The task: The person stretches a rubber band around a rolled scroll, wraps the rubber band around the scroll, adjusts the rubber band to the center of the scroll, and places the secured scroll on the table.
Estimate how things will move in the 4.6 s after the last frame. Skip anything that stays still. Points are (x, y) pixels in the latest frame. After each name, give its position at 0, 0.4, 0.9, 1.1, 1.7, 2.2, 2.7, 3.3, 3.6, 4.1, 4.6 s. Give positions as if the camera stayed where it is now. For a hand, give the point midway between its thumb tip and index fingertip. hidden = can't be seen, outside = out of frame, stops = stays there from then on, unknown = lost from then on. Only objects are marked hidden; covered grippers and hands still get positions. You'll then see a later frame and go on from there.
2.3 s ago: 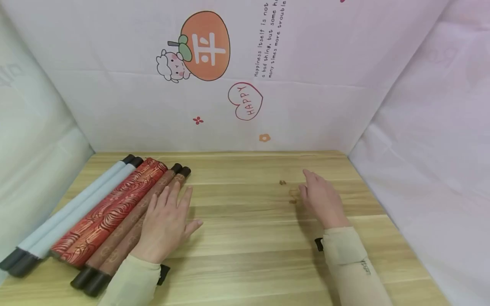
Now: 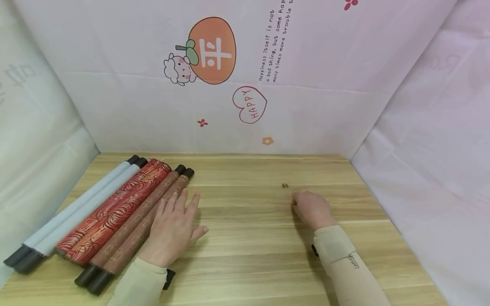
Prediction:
left hand: (207, 210) (207, 211) (210, 212) (212, 212) (217, 213) (222, 213) (233, 215) (237, 215) (235, 213) (233, 214) (232, 216)
right hand: (299, 208) (296, 208) (285, 205) (281, 204) (262, 207) (249, 210) (238, 213) (234, 214) stops

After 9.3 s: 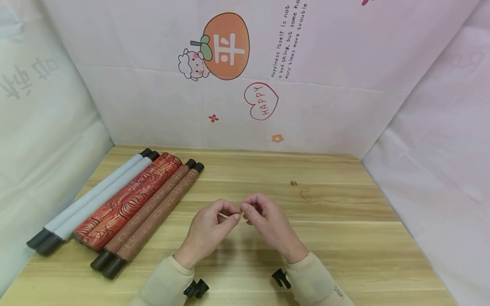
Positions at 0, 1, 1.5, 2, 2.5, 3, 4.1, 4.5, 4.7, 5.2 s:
tan rubber band: (241, 213) (239, 212) (235, 212) (236, 212) (234, 213) (238, 216) (236, 216) (239, 224) (242, 222) (243, 222)
left hand: (243, 215) (241, 214) (230, 202) (233, 202) (233, 203) (233, 202) (240, 212) (238, 211) (242, 214) (244, 216)
right hand: (247, 207) (248, 205) (245, 210) (248, 206) (250, 202) (255, 198) (243, 217) (250, 216) (255, 210) (253, 208)

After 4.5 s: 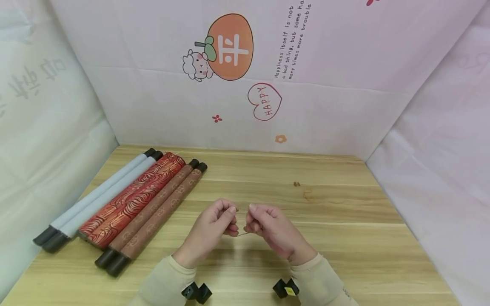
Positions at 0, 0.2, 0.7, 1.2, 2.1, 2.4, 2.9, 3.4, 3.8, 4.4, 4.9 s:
tan rubber band: (241, 224) (244, 222) (246, 222) (250, 222) (252, 223) stops
left hand: (241, 211) (244, 214) (247, 216) (235, 203) (190, 187) (190, 188) (186, 188) (191, 190) (195, 193) (200, 192) (197, 196)
right hand: (253, 216) (258, 210) (255, 208) (253, 204) (256, 207) (256, 208) stops

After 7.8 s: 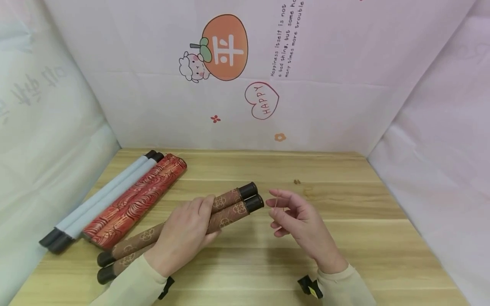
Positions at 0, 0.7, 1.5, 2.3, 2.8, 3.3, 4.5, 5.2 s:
brown rolled scroll: (181, 231) (187, 235) (190, 234) (193, 237) (195, 237) (196, 239) (194, 234) (190, 235)
tan rubber band: (276, 210) (266, 213) (253, 223) (252, 227) (248, 224) (245, 222) (236, 217) (253, 203)
left hand: (221, 214) (227, 225) (235, 229) (245, 231) (242, 228) (240, 225) (235, 211) (237, 207)
right hand: (275, 202) (264, 211) (254, 222) (256, 227) (261, 212) (255, 220) (247, 226) (260, 211)

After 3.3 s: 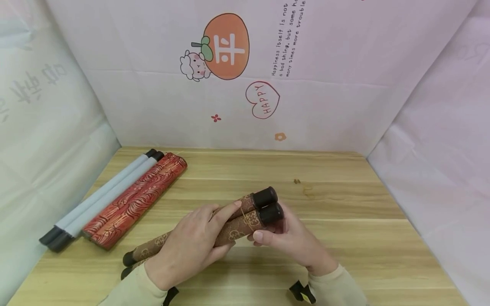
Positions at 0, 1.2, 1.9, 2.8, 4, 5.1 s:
brown rolled scroll: (198, 238) (195, 233) (191, 234) (196, 233) (201, 234) (194, 227)
tan rubber band: (246, 221) (237, 215) (254, 202) (249, 210) (255, 212) (245, 215)
left hand: (241, 224) (236, 210) (238, 205) (236, 208) (240, 209) (236, 200)
right hand: (257, 219) (249, 225) (262, 210) (267, 221) (263, 230) (262, 253)

